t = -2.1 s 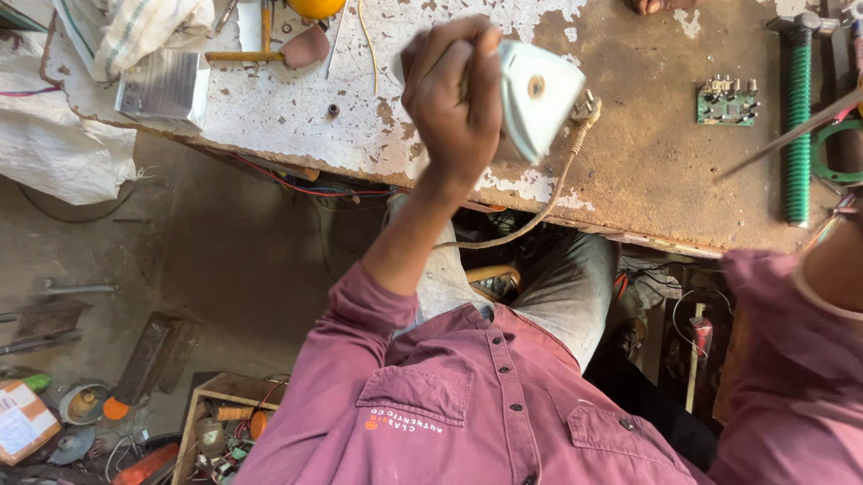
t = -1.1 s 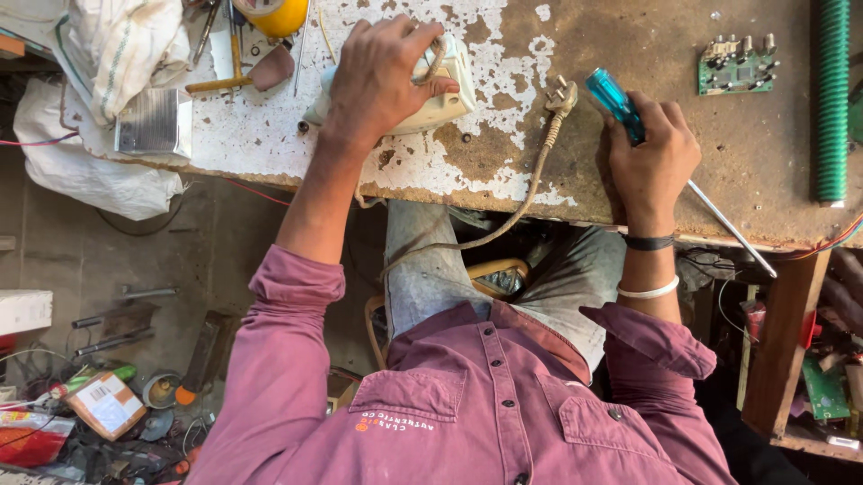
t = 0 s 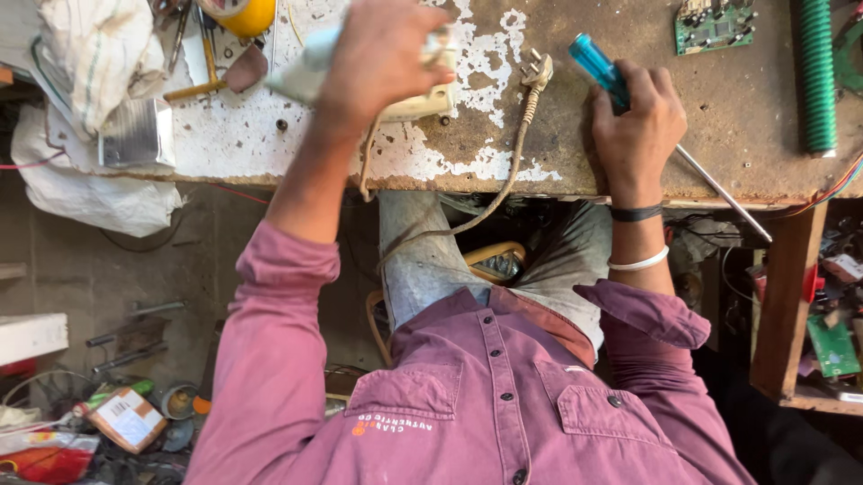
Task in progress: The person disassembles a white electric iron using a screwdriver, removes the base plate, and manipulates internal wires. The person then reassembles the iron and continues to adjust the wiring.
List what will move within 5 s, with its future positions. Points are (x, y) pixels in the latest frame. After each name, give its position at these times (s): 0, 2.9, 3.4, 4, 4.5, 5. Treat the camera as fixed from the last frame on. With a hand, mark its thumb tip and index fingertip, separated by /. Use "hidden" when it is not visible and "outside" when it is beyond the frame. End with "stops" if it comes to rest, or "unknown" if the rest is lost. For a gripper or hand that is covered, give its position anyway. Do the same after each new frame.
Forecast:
white electric iron: (384, 74) (405, 89) (401, 119) (379, 136) (368, 146) (379, 141)
long blue-handled screwdriver: (667, 137) (559, 100) stops
pale blue triangular iron cover: (448, 65) (442, 81) (410, 135) (386, 161) (343, 163) (343, 151)
left hand: (449, 70)/(443, 24) (411, 84)/(393, 53) (328, 143)/(366, 100) (302, 176)/(350, 133) (273, 150)/(335, 141) (353, 199)/(294, 113)
right hand: (602, 89)/(620, 66) (437, 133)/(441, 28) (436, 190)/(476, 74) (418, 211)/(449, 150) (402, 214)/(382, 68) (412, 181)/(391, 79)

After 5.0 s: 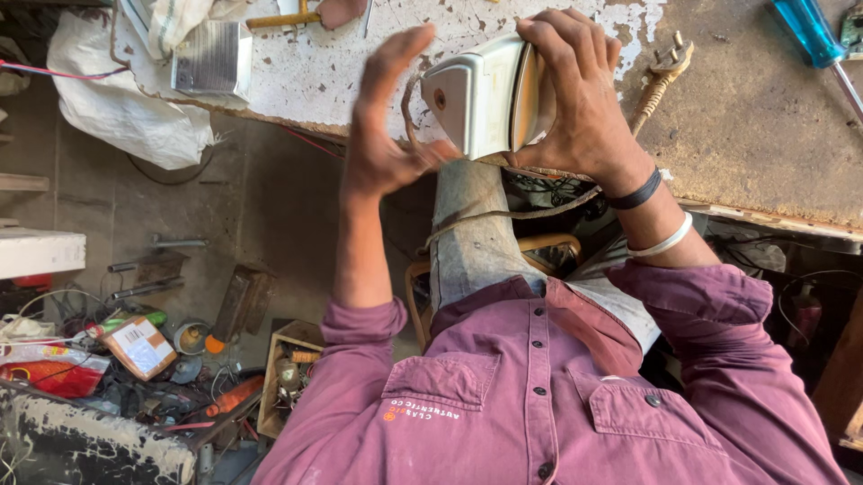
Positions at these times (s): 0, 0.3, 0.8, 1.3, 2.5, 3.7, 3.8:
white electric iron: (488, 97) (487, 101) (482, 104) (487, 93) (542, 85) (584, 65) (578, 63)
pale blue triangular iron cover: (448, 100) (454, 133) (451, 132) (463, 148) (517, 92) (626, 122) (625, 121)
left hand: (455, 150)/(424, 44) (486, 168)/(485, 57) (475, 164)/(473, 81) (483, 170)/(464, 114) (485, 113)/(483, 67) (614, 139)/(615, 78) (612, 141)/(613, 79)
right hand: (503, 147)/(530, 30) (495, 148)/(522, 47) (490, 154)/(508, 57) (490, 155)/(497, 80) (556, 154)/(610, 11) (596, 143)/(631, 87) (595, 144)/(628, 89)

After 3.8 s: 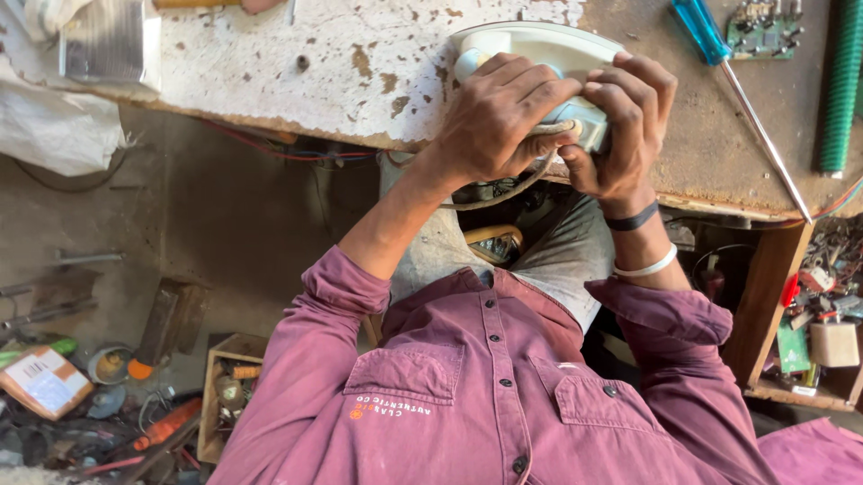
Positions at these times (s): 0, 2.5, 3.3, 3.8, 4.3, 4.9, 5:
white electric iron: (542, 65) (493, 25) (466, 16) (468, 19) (447, 30) (450, 22) (451, 21)
small yellow screwdriver: hidden hidden (561, 111) (553, 81) (528, 74) (565, 94) (566, 95)
pale blue triangular iron cover: (588, 121) (564, 54) (560, 30) (560, 34) (544, 46) (546, 37) (547, 37)
left hand: (578, 142)/(576, 80) (542, 103)/(514, 81) (541, 83)/(506, 64) (543, 84)/(505, 65) (539, 75)/(496, 64) (544, 84)/(495, 60) (544, 84)/(495, 61)

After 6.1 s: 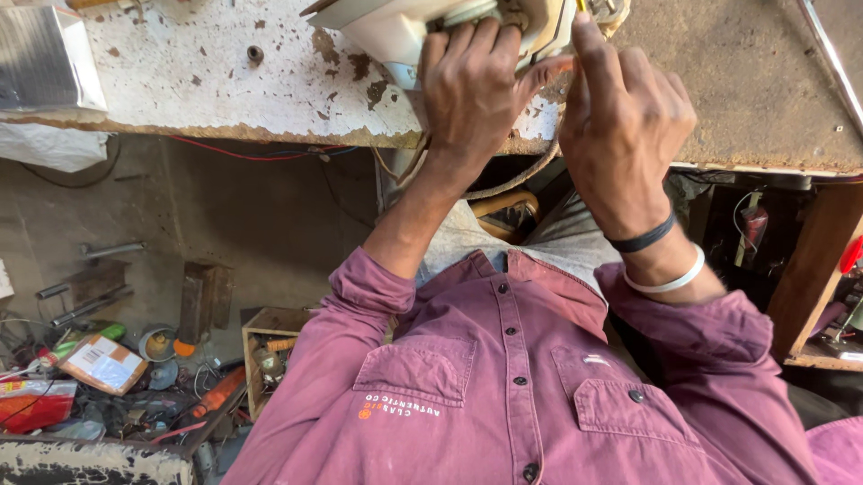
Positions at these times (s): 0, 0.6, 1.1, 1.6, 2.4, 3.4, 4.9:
white electric iron: (445, 19) (432, 26) (428, 23) (453, 13) (446, 16) (458, 9) (526, 42)
small yellow screwdriver: (583, 11) (559, 37) (542, 56) (602, 44) (609, 30) hidden (767, 58)
pale blue triangular iron cover: (560, 27) (555, 34) (560, 31) (565, 27) (569, 24) hidden (620, 118)
left hand: (569, 68)/(507, 48) (566, 66)/(501, 50) (511, 43)/(501, 23) (551, 67)/(518, 30) (560, 73)/(513, 40) (557, 73)/(510, 49) (569, 146)/(537, 88)
right hand: (589, 59)/(588, 25) (592, 51)/(599, 29) (533, 65)/(566, 14) (627, 48)/(586, 27) (612, 37)/outside outside (600, 139)/(645, 118)

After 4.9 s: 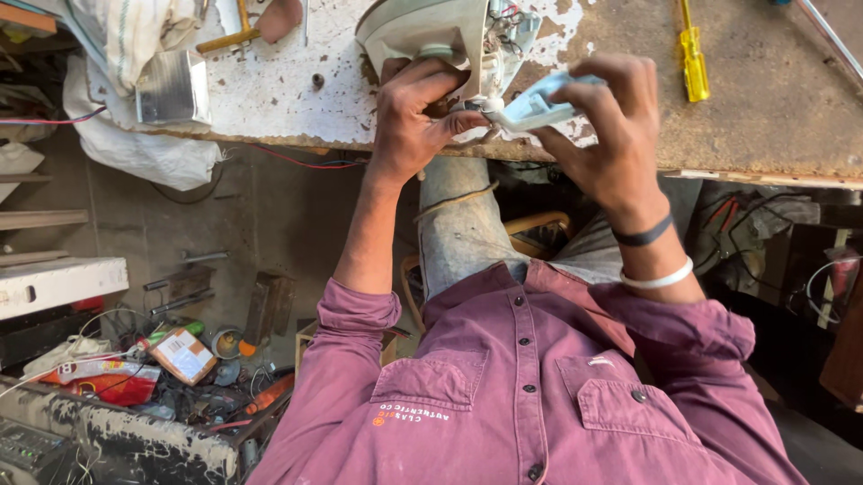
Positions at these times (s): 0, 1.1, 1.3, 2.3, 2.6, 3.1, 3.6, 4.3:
white electric iron: (445, 38) (446, 46) (445, 35) (386, 27) (384, 27) (402, 34) (450, 37) (471, 38)
pale blue triangular iron cover: (546, 102) (537, 95) (535, 103) (469, 92) (456, 88) (452, 90) (453, 108) (453, 108)
left hand: (491, 126)/(466, 79) (465, 117)/(457, 92) (464, 104)/(453, 85) (386, 83)/(379, 46) (384, 84)/(371, 40) (406, 96)/(393, 58) (447, 95)/(446, 77) (480, 78)/(459, 44)
right hand: (533, 124)/(560, 99) (503, 132)/(532, 51) (490, 138)/(543, 60) (560, 91)/(583, 54) (493, 111)/(513, 57) (505, 97)/(503, 75) (495, 96)/(506, 47) (481, 74)/(481, 56)

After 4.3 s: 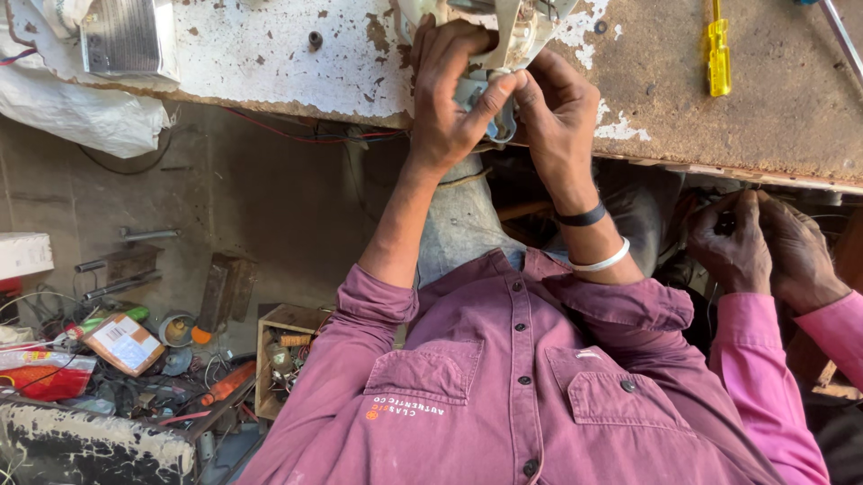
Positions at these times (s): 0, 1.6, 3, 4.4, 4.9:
white electric iron: (499, 30) (495, 28) outside stops
beige power cord with plug: (465, 178) (465, 178) (419, 179) (552, 97) (596, 33)
left hand: (516, 78)/(493, 38) (512, 43)/(484, 11) (327, 199)/(327, 195) (506, 178)/(501, 139) (521, 195)/(528, 151)
right hand: (514, 73)/(513, 52) (541, 67)/(556, 14) (501, 217)/(499, 193) outside (707, 98)/(697, 82)

